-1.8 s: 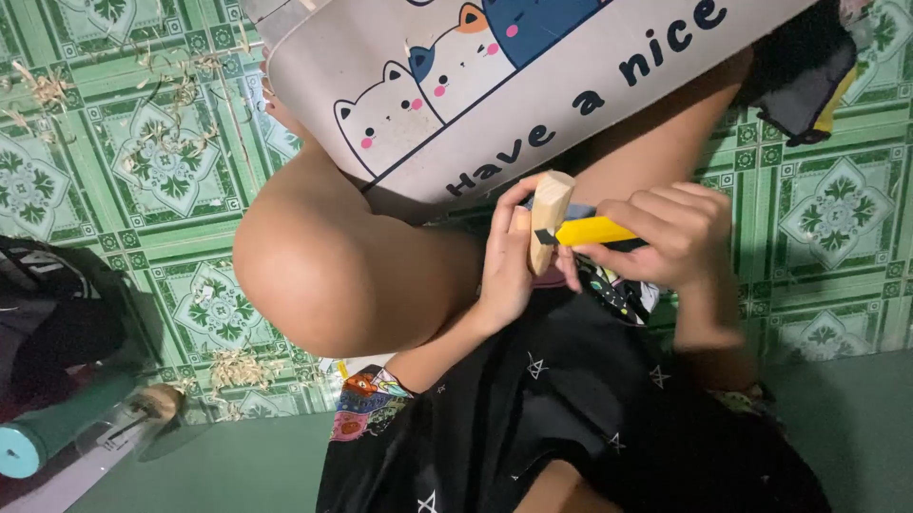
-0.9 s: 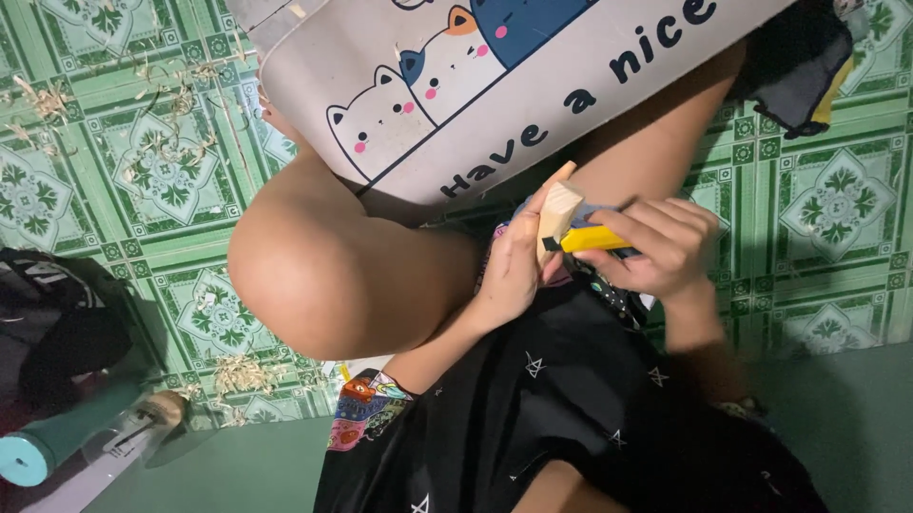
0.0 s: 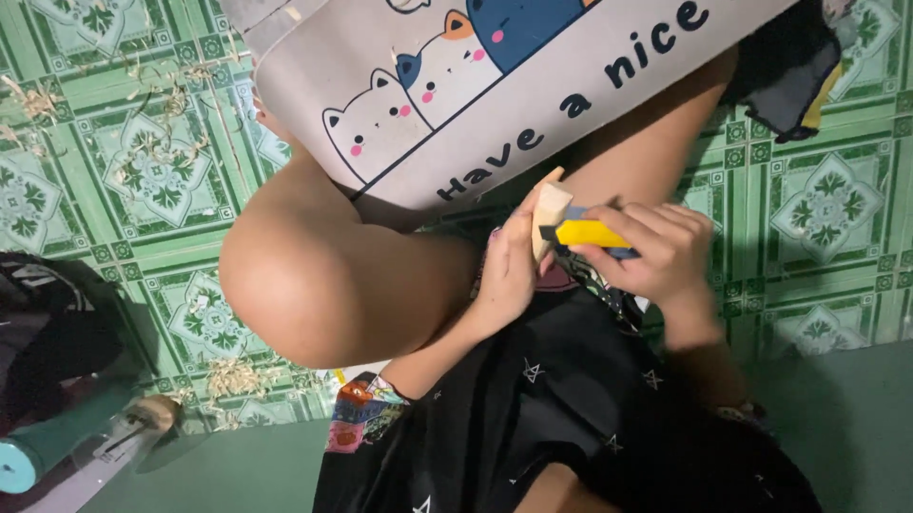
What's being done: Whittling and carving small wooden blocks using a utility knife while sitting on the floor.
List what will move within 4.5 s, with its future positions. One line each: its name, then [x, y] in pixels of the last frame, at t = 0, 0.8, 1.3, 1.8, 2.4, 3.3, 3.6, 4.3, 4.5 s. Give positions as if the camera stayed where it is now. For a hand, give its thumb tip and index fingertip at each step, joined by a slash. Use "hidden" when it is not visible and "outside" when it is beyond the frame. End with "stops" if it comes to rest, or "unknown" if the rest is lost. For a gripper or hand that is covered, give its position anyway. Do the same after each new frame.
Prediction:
yellow utility knife: [599, 234] [598, 231] [767, 139] [602, 238] [597, 256] [593, 255] [590, 242] [589, 253] [592, 245]
left hand: [515, 216]/[555, 168] [521, 217]/[554, 170] [524, 211]/[562, 182] [530, 211]/[567, 185] [525, 210]/[568, 195] [511, 207]/[561, 251] [502, 204]/[550, 266] [497, 198]/[572, 227] [497, 190]/[559, 257]
right hand: [580, 242]/[589, 208] [582, 240]/[592, 209] [745, 134]/[753, 131] [583, 251]/[593, 218] [571, 266]/[591, 241] [566, 269]/[590, 241] [561, 259]/[591, 229] [564, 268]/[583, 238] [566, 261]/[594, 229]

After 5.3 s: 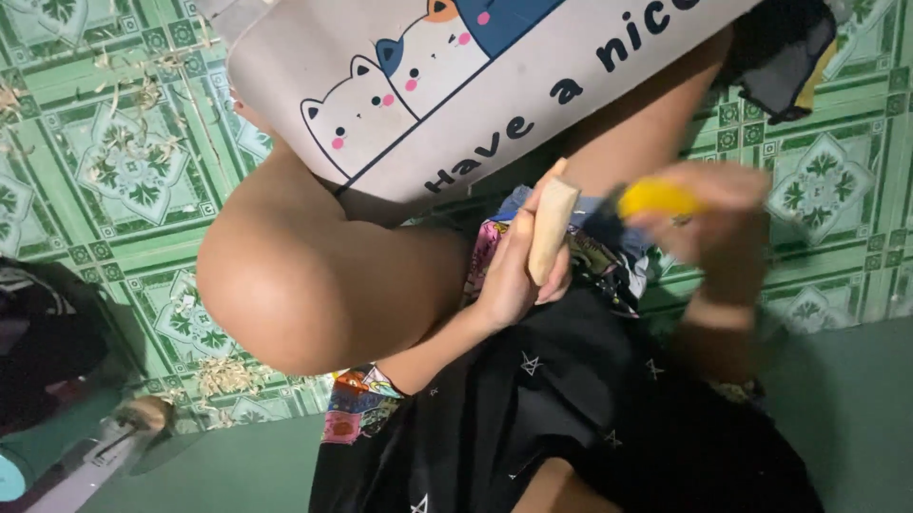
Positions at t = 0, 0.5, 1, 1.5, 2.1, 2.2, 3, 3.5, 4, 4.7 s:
small whittled wooden block: [549, 229] [543, 223] [544, 214] [539, 235] [539, 243] [540, 241] [575, 272] [530, 229] [535, 226] [537, 223]
yellow utility knife: [659, 200] [590, 240] [599, 213] [794, 108] [590, 251] [589, 252] [695, 161] [581, 242] [585, 232] [595, 210]
left hand: [520, 209]/[558, 163] [515, 213]/[550, 167] [512, 210]/[542, 156] [515, 224]/[550, 183] [514, 244]/[538, 186] [515, 251]/[540, 186] [560, 268]/[600, 225] [501, 211]/[534, 168] [508, 217]/[540, 170] [509, 216]/[542, 167]
right hand: [629, 208]/[638, 196] [565, 255]/[586, 222] [571, 233]/[591, 198] [784, 124]/[777, 123] [563, 272]/[579, 242] [565, 274]/[577, 237] [689, 137]/[679, 169] [557, 258]/[571, 229] [560, 254]/[581, 216] [570, 233]/[592, 196]

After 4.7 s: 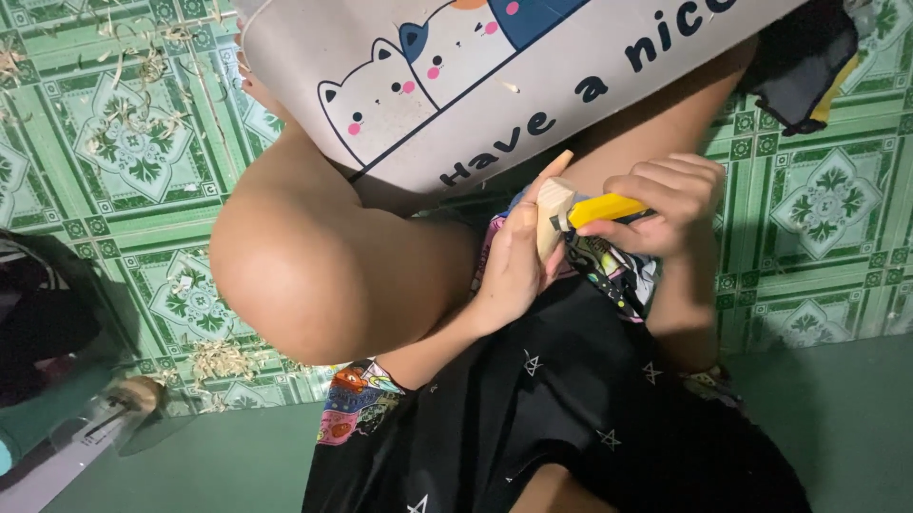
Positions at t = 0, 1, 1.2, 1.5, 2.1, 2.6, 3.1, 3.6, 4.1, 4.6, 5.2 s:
small whittled wooden block: [552, 218] [548, 230] [552, 231] [554, 229] [543, 238] [546, 230] [553, 227] [546, 221] [556, 216] [570, 216] [563, 230]
yellow utility knife: [611, 208] [601, 247] [605, 244] [609, 232] [683, 206] [601, 249] [610, 233] [598, 238] [609, 223] [629, 215] [620, 230]
left hand: [524, 209]/[560, 159] [512, 200]/[577, 222] [510, 198]/[569, 242] [527, 209]/[579, 181] [519, 208]/[553, 178] [504, 200]/[563, 243] [515, 206]/[571, 243] [512, 205]/[552, 163] [522, 208]/[569, 166] [542, 208]/[582, 170] [532, 214]/[573, 191]
right hand: [583, 230]/[607, 193] [572, 263]/[601, 233] [579, 263]/[609, 226] [589, 254]/[621, 214] [654, 220]/[664, 215] [583, 270]/[605, 233] [589, 250]/[622, 213] [574, 254]/[599, 219] [583, 242]/[617, 208] [591, 233]/[643, 204] [892, 129]/[853, 132]

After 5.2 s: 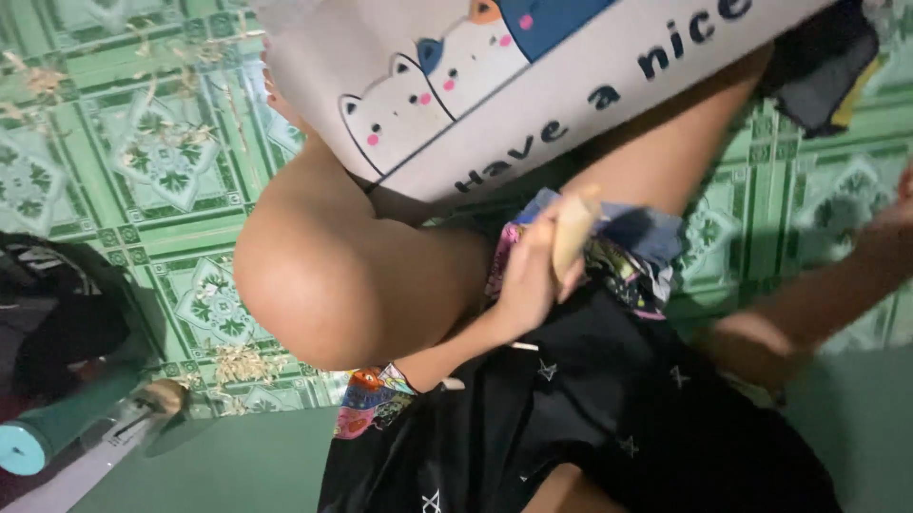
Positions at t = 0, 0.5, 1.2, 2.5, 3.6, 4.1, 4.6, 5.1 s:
small whittled wooden block: [572, 237] [554, 239] [554, 229] [557, 243] [543, 234] [551, 232] [555, 228] [544, 239]
yellow utility knife: [630, 236] [622, 249] [601, 252] [604, 260] [666, 209] [604, 244] [615, 212] [613, 232]
left hand: [540, 221]/[582, 198] [526, 214]/[565, 184] [523, 217]/[563, 182] [528, 226]/[572, 186] [511, 210]/[560, 178] [523, 221]/[564, 176] [524, 216]/[566, 179] [517, 205]/[571, 186]
right hand: [911, 131]/[871, 134] [602, 280]/[602, 245] [578, 265]/[603, 237] [582, 280]/[607, 243] [638, 221]/[643, 202] [577, 256]/[610, 228] [592, 236]/[625, 197] [587, 252]/[609, 223]

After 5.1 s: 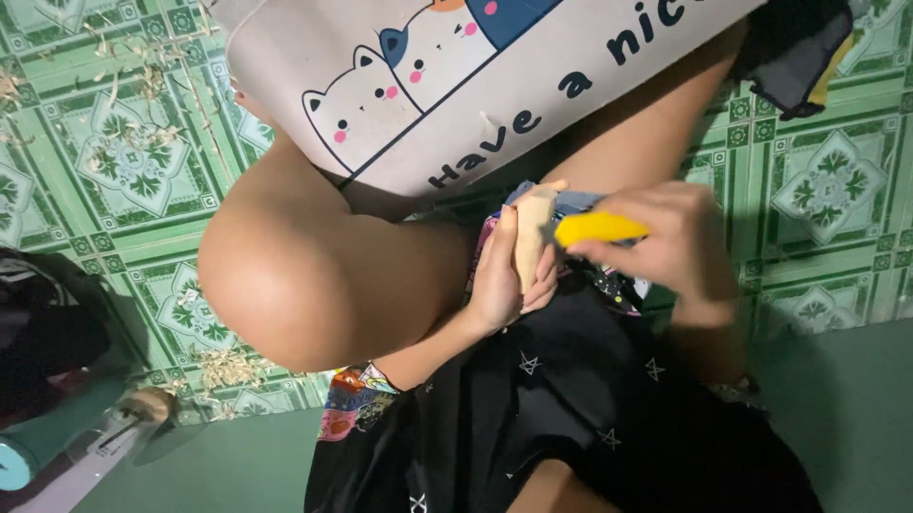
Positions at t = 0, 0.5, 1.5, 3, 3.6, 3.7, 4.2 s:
yellow utility knife: [601, 228] [590, 237] [593, 242] [597, 229] [593, 249] [591, 245] [595, 238]
left hand: [502, 205]/[557, 183] [498, 198]/[561, 248] [504, 206]/[555, 219] [516, 219]/[555, 189] [507, 204]/[561, 238] [509, 201]/[565, 235] [510, 217]/[556, 266]

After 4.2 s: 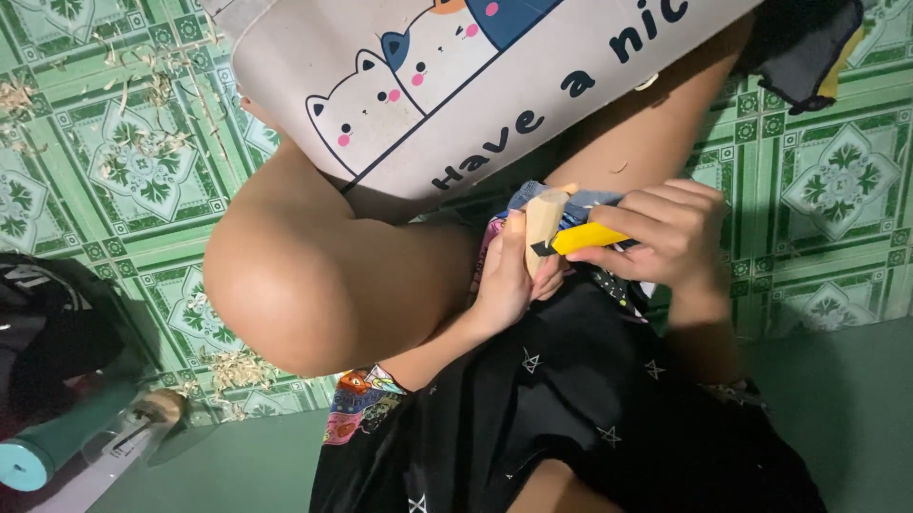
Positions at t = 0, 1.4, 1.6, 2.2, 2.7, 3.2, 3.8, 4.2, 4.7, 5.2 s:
small whittled wooden block: [542, 231] [547, 238] [549, 237] [544, 243] [547, 239] [550, 242] [547, 243] [561, 231] [544, 199] [515, 274]
yellow utility knife: [592, 237] [601, 242] [603, 232] [604, 241] [595, 254] [768, 99] [547, 163] [538, 152] [529, 116] outside
left hand: [507, 217]/[553, 265] [523, 217]/[569, 186] [520, 220]/[558, 181] [517, 206]/[561, 234] [513, 209]/[568, 182] [522, 209]/[577, 192] [518, 206]/[568, 236] [532, 184]/[576, 234] [510, 153]/[559, 195] [570, 285]/[520, 131]
right hand: [574, 245]/[599, 217] [574, 248]/[602, 223] [586, 248]/[605, 212] [578, 251]/[593, 229] [576, 265]/[598, 238] [734, 87]/[760, 82] [533, 144]/[535, 178] [532, 133]/[520, 152] [510, 128]/[516, 136] outside

